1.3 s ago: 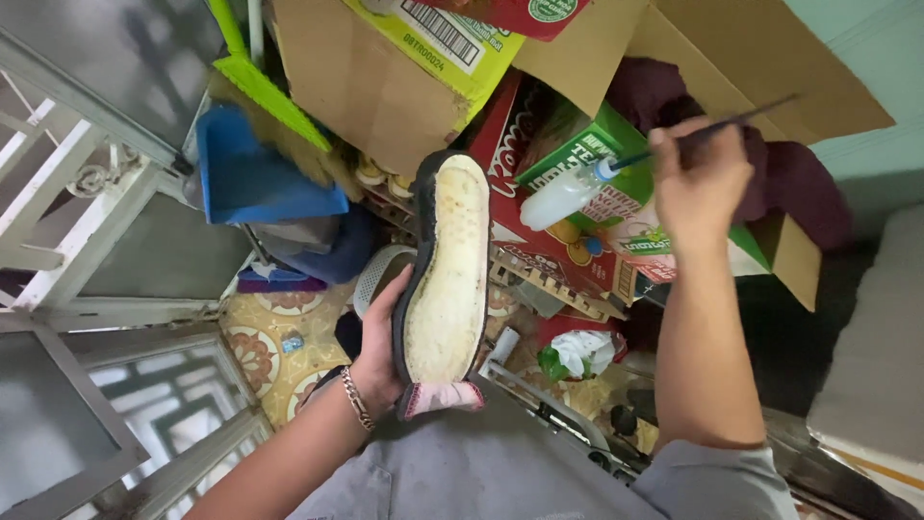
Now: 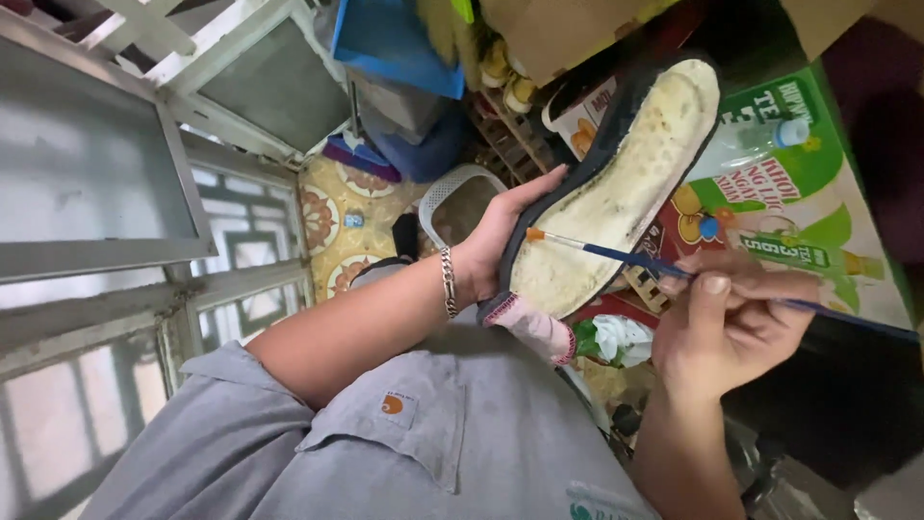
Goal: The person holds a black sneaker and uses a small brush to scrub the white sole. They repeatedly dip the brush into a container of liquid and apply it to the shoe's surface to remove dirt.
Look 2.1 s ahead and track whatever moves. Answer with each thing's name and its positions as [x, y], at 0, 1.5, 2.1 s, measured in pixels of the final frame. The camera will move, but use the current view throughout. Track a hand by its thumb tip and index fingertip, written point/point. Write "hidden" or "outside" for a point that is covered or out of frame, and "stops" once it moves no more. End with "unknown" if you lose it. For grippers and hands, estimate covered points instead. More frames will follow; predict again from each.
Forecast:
black sneaker with white sole: [606, 202] [549, 137] [571, 204]
small blue-handled brush: [707, 279] [707, 317] hidden
left hand: [559, 170]/[591, 213] [506, 112]/[567, 160] [540, 178]/[586, 204]
right hand: [712, 274]/[736, 285] [705, 328]/[705, 358] [515, 350]/[530, 343]

